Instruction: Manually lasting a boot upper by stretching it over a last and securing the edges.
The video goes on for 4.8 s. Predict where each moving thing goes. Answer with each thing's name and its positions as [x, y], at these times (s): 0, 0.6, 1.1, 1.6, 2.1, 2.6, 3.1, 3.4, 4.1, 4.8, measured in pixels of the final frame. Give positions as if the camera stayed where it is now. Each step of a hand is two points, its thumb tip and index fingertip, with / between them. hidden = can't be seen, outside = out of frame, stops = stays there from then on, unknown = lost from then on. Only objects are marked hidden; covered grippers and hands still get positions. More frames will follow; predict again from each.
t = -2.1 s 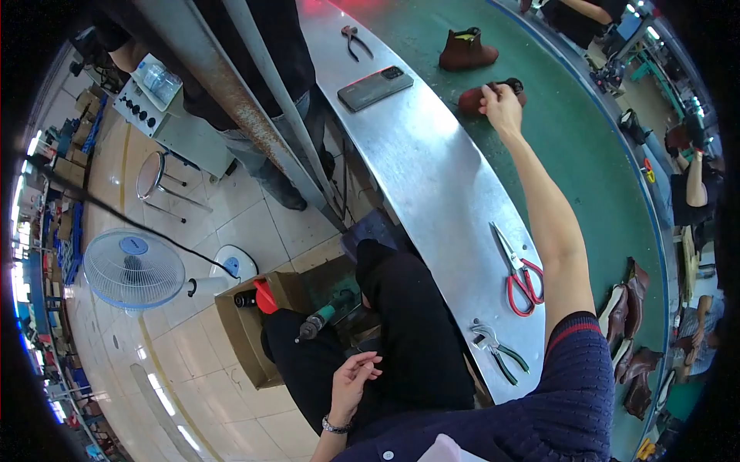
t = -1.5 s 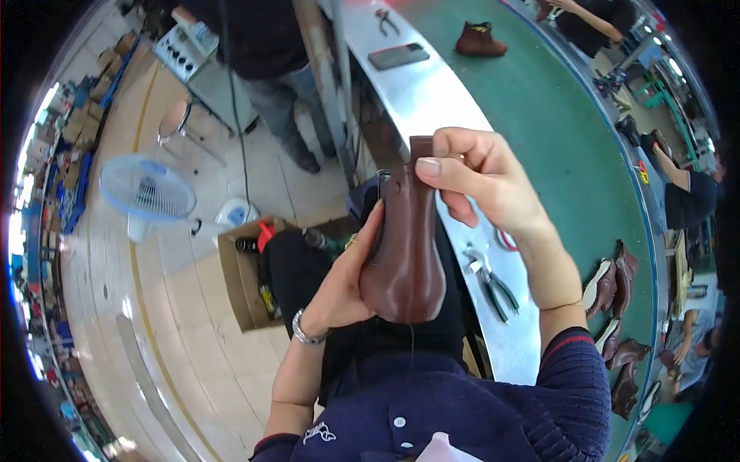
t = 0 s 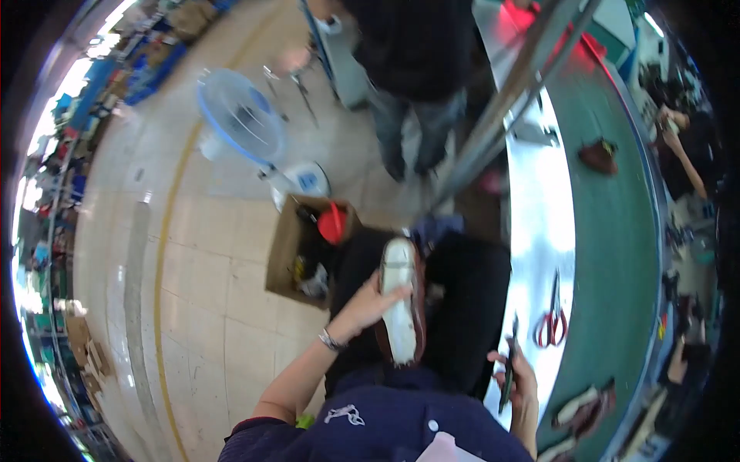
brown leather ankle boot on a last: [401, 300] [413, 311] [413, 310] [415, 309] [419, 309] [420, 307] [423, 304] [421, 306] [415, 307] [420, 301]
green-handled lasting pliers: [510, 360] [434, 282] [438, 279] [435, 277] [441, 276] [447, 269] [440, 227] [427, 233] [417, 236] [529, 301]
left hand: [410, 288]/[400, 268] [408, 252]/[418, 241] [408, 249]/[418, 240] [407, 252]/[415, 238] [413, 245]/[422, 238] [414, 246]/[421, 237] [413, 249]/[420, 233] [411, 253]/[418, 233] [410, 261]/[417, 235] [429, 292]/[466, 291]
right hand: [518, 357]/[507, 336] [435, 286]/[430, 270] [431, 286]/[433, 283] [430, 292]/[437, 284] [446, 295]/[453, 279] [450, 291]/[452, 266] [436, 259]/[442, 203] [434, 258]/[435, 201] [426, 261]/[413, 211] [516, 316]/[535, 294]

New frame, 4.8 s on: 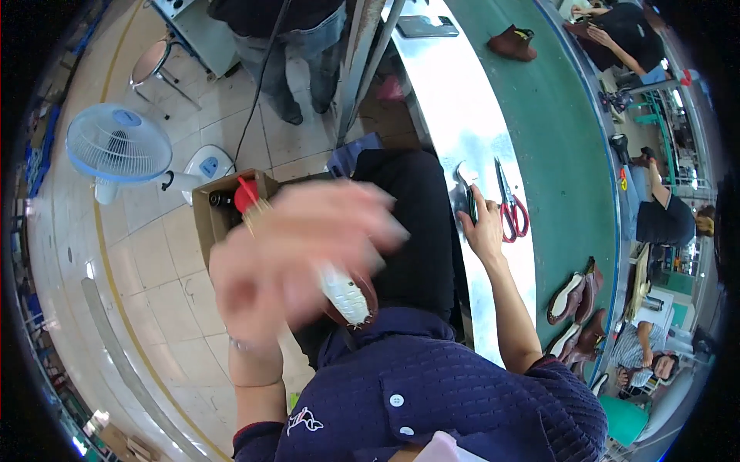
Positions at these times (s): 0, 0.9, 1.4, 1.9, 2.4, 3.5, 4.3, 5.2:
brown leather ankle boot on a last: [345, 295] [345, 295] [345, 295] [329, 255] [333, 253] [329, 263] [335, 255] [370, 163]
red-handled scissors: [510, 206] [506, 201] [506, 205] [349, 302] [280, 306] [499, 234] stops
right hand: [463, 214]/[474, 184] [501, 206]/[513, 194] [506, 215]/[515, 209] [439, 312]/[407, 293] [391, 273]/[365, 304] [500, 237]/[511, 230] [483, 210]/[496, 196] [458, 192]/[456, 164]

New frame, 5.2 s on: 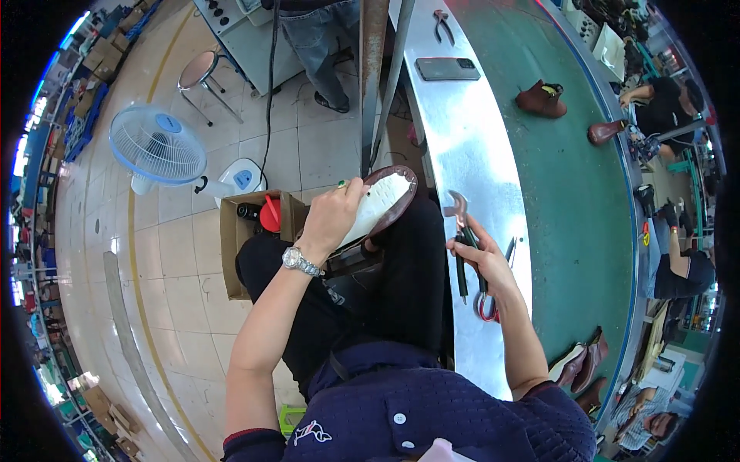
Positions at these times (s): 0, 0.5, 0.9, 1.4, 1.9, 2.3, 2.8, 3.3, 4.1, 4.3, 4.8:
brown leather ankle boot on a last: [376, 206] [365, 218] [375, 222] [366, 220] [364, 212] [361, 218] [371, 232] [369, 231] stops
green-handled lasting pliers: [465, 237] [410, 230] [411, 234] [408, 218] [409, 238] [384, 247] [408, 239] [393, 221] [417, 215] [417, 204] [397, 226]
left hand: [368, 193]/[356, 192] [371, 190]/[363, 190] [379, 190]/[374, 192] [382, 208]/[382, 186] [359, 238]/[349, 181] [360, 246]/[353, 203] [378, 253]/[375, 218] [373, 253]/[366, 221] [384, 249]/[377, 218] [373, 249]/[373, 221] [376, 248]/[378, 226]
right hand: [458, 243]/[463, 215] [409, 230]/[398, 207] [401, 238]/[400, 215] [400, 236]/[394, 206] [385, 236]/[375, 220] [384, 254]/[379, 215] [432, 262]/[407, 224] [395, 240]/[389, 197] [412, 228]/[419, 188] [412, 225]/[420, 180] [405, 241]/[402, 196]

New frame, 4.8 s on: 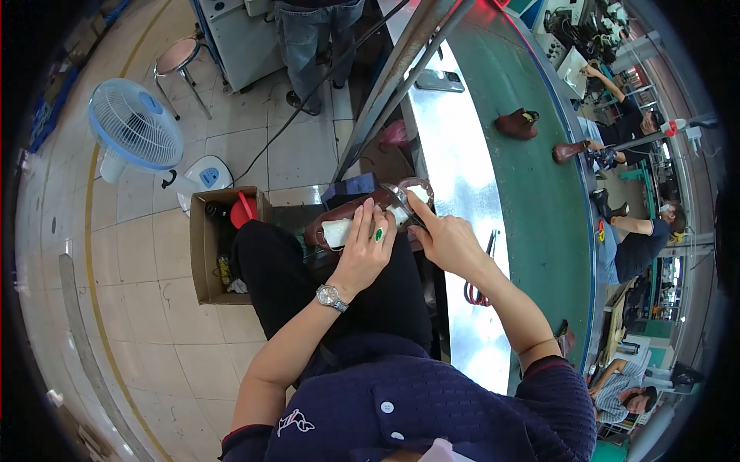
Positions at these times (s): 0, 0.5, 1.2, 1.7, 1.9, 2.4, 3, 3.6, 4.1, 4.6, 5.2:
brown leather ankle boot on a last: [370, 217] [372, 219] [367, 215] [371, 213] [376, 212] [363, 246] [337, 267] [335, 273] [332, 270] [326, 278] [322, 279]
green-handled lasting pliers: [409, 211] [406, 210] [389, 208] [366, 219] [362, 214] [401, 218] [350, 284] [332, 229] [324, 246] [312, 256] [301, 263]
left hand: [382, 235]/[387, 212] [355, 237]/[356, 200] [357, 240]/[358, 213] [349, 248]/[329, 201] [351, 247]/[327, 196] [317, 261]/[288, 231] [307, 251]/[330, 236] [322, 249]/[322, 229] [329, 261]/[327, 234] [306, 275]/[321, 258] [304, 282]/[307, 258]
right hand: [415, 225]/[415, 184] [412, 227]/[403, 181] [394, 232]/[387, 183] [377, 238]/[362, 195] [371, 239]/[362, 190] [410, 238]/[404, 188] [382, 288]/[331, 279] [357, 235]/[312, 211] [347, 252]/[304, 227] [345, 270]/[297, 246] [345, 273]/[283, 257]

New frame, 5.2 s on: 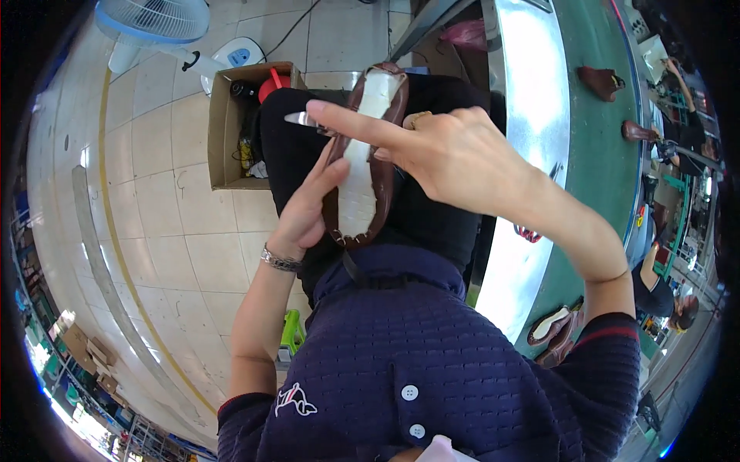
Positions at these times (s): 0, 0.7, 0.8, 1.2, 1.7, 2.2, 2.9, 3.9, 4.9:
brown leather ankle boot on a last: [364, 162] [374, 155] [374, 156] [375, 155] [377, 151] [371, 158] [406, 147] [404, 192] [401, 170]
green-handled lasting pliers: [347, 129] [368, 136] [366, 146] [353, 166] [385, 196] [389, 82] [499, 199] [459, 223] [532, 156]
left hand: [342, 161]/[349, 134] [365, 175]/[359, 137] [364, 174]/[357, 138] [371, 190]/[358, 146] [376, 228]/[365, 160] [380, 135]/[371, 115] [410, 209]/[376, 93] [426, 156]/[413, 153] [409, 206]/[376, 150]
right hand: [403, 155]/[323, 115] [399, 161]/[340, 118] [404, 165]/[343, 129] [404, 185]/[334, 153] [417, 208]/[343, 191] [420, 123]/[365, 57] [478, 219]/[481, 191] [431, 221]/[461, 247] [479, 134]/[489, 109]

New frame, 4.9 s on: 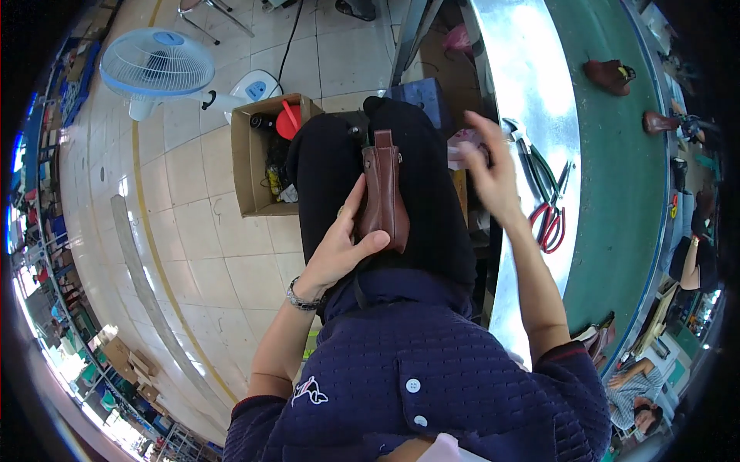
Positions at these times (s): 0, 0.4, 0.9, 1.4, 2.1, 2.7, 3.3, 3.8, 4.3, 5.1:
brown leather ankle boot on a last: [383, 199] [381, 209] [384, 200] [383, 197] [387, 201] [378, 208] [386, 207] [381, 199] [539, 89] [550, 156]
left hand: [387, 235]/[363, 180] [394, 251]/[373, 197] [404, 237]/[368, 190] [396, 251]/[365, 188] [398, 253]/[368, 191] [375, 180]/[373, 146] [378, 170]/[381, 163] [378, 154]/[387, 157] [548, 47]/outside [529, 267]/[559, 88]
right hand: [462, 149]/[471, 119] [355, 176]/[363, 166] [363, 165]/[371, 153] [393, 140]/[378, 143] [387, 170]/[390, 163] [385, 191]/[371, 169] [381, 208]/[365, 160] [396, 260]/[404, 161] [473, 160]/[548, 54] [512, 142]/[614, 123]

